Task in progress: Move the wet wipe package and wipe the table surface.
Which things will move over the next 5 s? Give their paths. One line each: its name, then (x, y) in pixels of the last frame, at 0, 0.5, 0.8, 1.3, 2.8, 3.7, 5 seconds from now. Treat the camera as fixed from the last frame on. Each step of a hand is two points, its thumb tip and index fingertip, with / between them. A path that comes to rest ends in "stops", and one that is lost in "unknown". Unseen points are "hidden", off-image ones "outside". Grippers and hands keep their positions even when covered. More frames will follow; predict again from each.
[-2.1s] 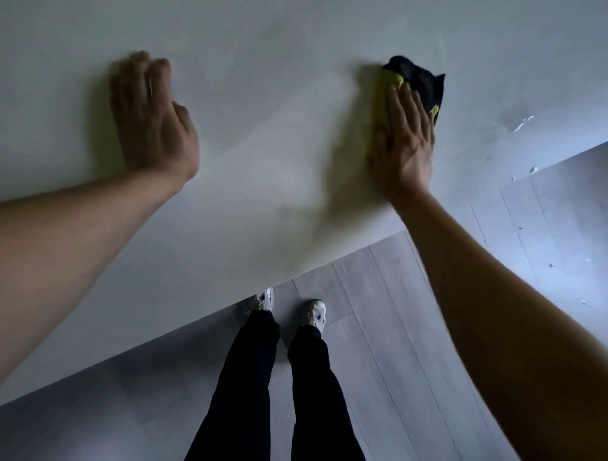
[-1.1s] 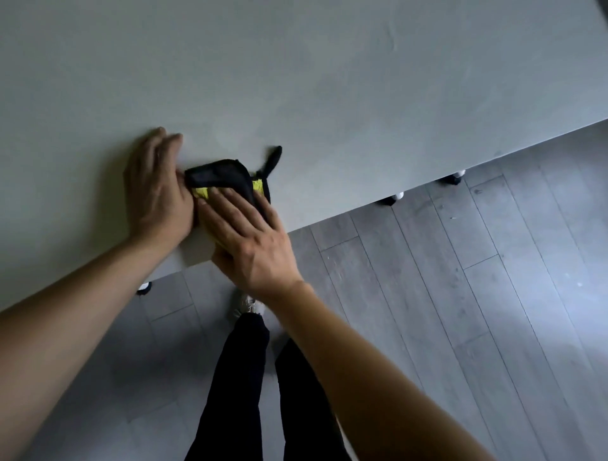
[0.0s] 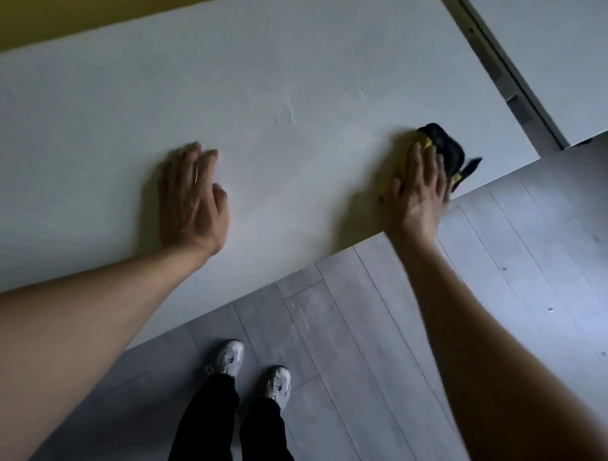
yellow and black cleaning cloth: (432, 157) (354, 131) (313, 114) (347, 63) outside (173, 17) (514, 94)
left hand: (213, 185)/(208, 152) (208, 183)/(201, 153) (208, 183)/(198, 152) (161, 118)/(150, 88) (158, 106)/(140, 76) (154, 103)/(136, 76) (323, 130)/(317, 100)
right hand: (396, 182)/(419, 146) (330, 170)/(340, 130) (287, 154)/(299, 113) (322, 93)/(336, 58) (176, 47)/(174, 7) (166, 65)/(156, 29) (489, 126)/(506, 93)

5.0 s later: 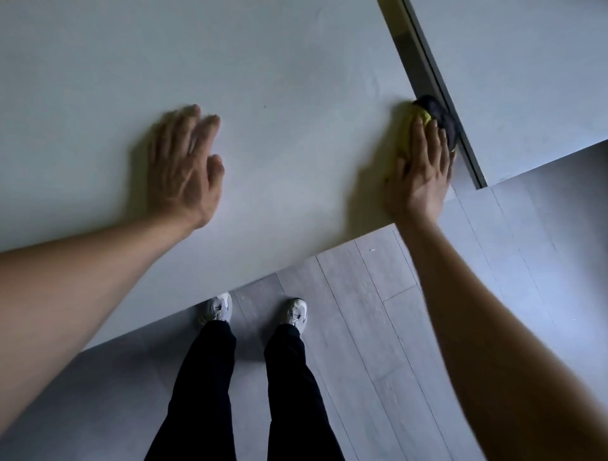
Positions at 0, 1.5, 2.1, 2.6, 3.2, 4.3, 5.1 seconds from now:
yellow and black cleaning cloth: (429, 126) (401, 56) (388, 10) (273, 0) outside outside outside
left hand: (212, 155)/(208, 118) (194, 150)/(179, 113) (194, 149)/(176, 114) (195, 127)/(186, 101) (210, 44)/(191, 20) (218, 43)/(205, 9) (218, 46)/(208, 12)
right hand: (402, 159)/(424, 122) (361, 89)/(382, 50) (359, 42)/(376, 5) (267, 47)/(258, 4) outside outside outside

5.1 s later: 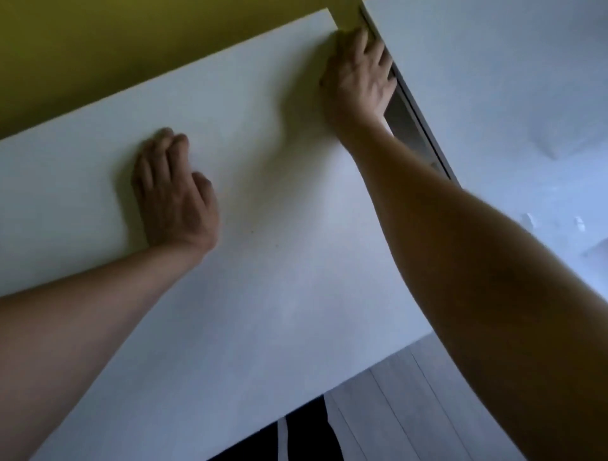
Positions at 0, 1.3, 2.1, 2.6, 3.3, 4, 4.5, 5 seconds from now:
yellow and black cleaning cloth: (346, 46) (473, 269) (252, 136) (204, 61) (280, 201) (379, 255) (338, 23) (385, 119)
left hand: (192, 174)/(177, 138) (189, 176)/(174, 141) (193, 173)/(178, 138) (194, 173)/(177, 141) (194, 177)/(180, 141) (251, 266)/(242, 233) (285, 218)/(280, 174) (287, 218)/(281, 175)
right hand: (341, 60)/(362, 37) (441, 293)/(463, 264) (251, 191)/(234, 145) (195, 116)/(178, 73) (274, 257)/(262, 211) (347, 293)/(364, 250) (321, 52)/(344, 10) (376, 143)/(396, 124)

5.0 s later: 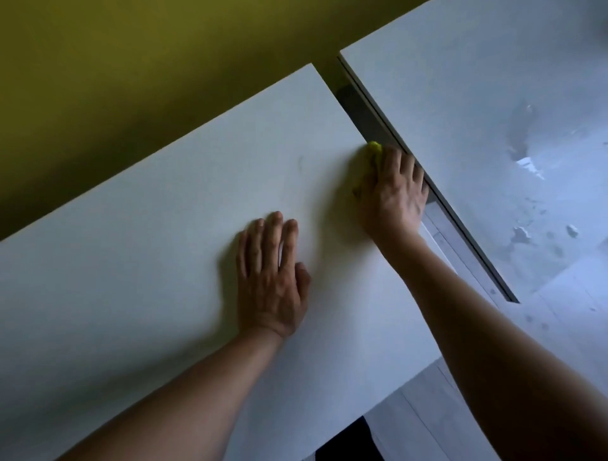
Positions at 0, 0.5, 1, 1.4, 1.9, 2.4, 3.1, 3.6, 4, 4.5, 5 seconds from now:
yellow and black cleaning cloth: (374, 157) (352, 124) (397, 193) (456, 276) (458, 331) (473, 313) (440, 341) (352, 414) (397, 375) outside (380, 387)
left hand: (295, 259)/(285, 221) (294, 259)/(285, 219) (293, 257)/(286, 219) (292, 259)/(286, 220) (293, 259)/(285, 220) (295, 261)/(286, 220) (275, 354)/(295, 318) outside/(206, 432) outside/(207, 430) outside/(207, 433) outside/(208, 435)
right hand: (369, 179)/(385, 160) (351, 144)/(365, 122) (399, 204)/(407, 192) (458, 284)/(466, 275) (447, 334)/(480, 337) (464, 318)/(493, 321) (428, 344)/(466, 345) (331, 414)/(378, 417) (385, 378)/(425, 382) outside (366, 389)/(405, 391)

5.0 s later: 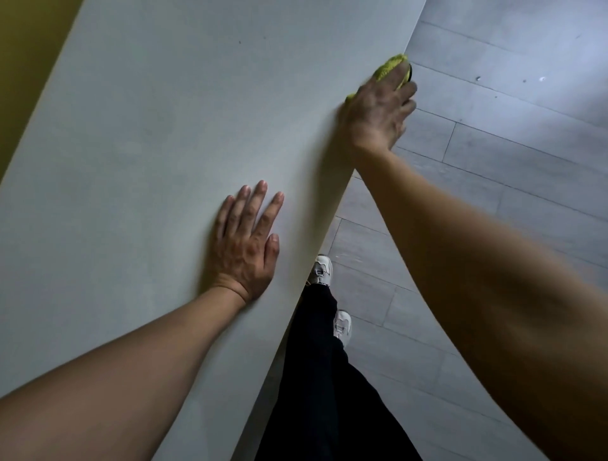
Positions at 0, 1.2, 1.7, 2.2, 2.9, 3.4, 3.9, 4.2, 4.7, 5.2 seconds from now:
yellow and black cleaning cloth: (387, 75) (304, 274) (340, 178) (269, 349) (251, 393) (282, 304) (254, 320) outside (236, 410) outside
left hand: (272, 231)/(274, 191) (268, 232)/(274, 193) (210, 356)/(212, 321) (194, 408)/(195, 367) (188, 411)/(190, 371) (185, 406)/(189, 369) outside outside outside outside
right hand: (376, 82)/(409, 65) (289, 289)/(324, 260) (335, 190)/(360, 170) (257, 357)/(294, 334) (234, 406)/(272, 383) (275, 314)/(308, 296) (270, 333)/(298, 312) outside/(237, 459) (224, 423)/(263, 403) outside

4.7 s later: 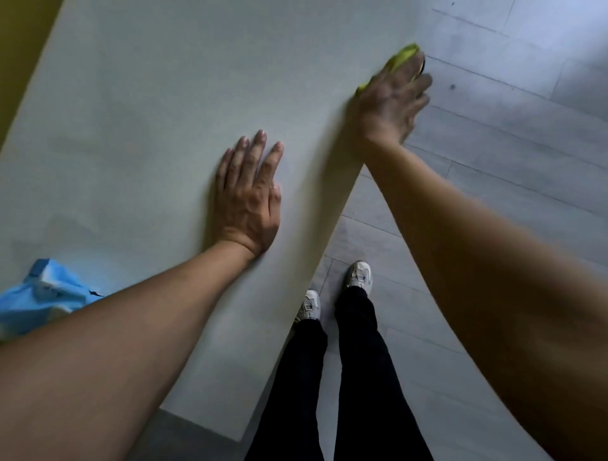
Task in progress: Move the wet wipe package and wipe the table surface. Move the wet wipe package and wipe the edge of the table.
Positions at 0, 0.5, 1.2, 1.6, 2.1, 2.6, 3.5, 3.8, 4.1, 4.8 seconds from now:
yellow and black cleaning cloth: (397, 64) (326, 221) (371, 110) (278, 323) (315, 232) (250, 390) (238, 292) (259, 221) (167, 135) (8, 213)
blue penguin wet wipe package: (43, 299) (43, 299) (43, 299) (43, 299) (43, 299) (43, 299) (80, 308) (115, 287) (139, 240) (133, 211)
left hand: (271, 181)/(274, 140) (269, 179)/(273, 140) (237, 279)/(235, 242) (212, 346)/(210, 306) (211, 349)/(211, 309) (198, 352)/(207, 313) (169, 352)/(132, 311) (210, 319)/(169, 286) (237, 285)/(200, 250) (257, 293)/(197, 305)
right hand: (388, 70)/(424, 57) (315, 225)/(353, 205) (362, 116)/(397, 98) (260, 334)/(302, 308) (305, 241)/(344, 221) (238, 399)/(274, 369) (241, 316)/(234, 264) (266, 250)/(247, 190) (191, 167)/(150, 105) (26, 221)/outside

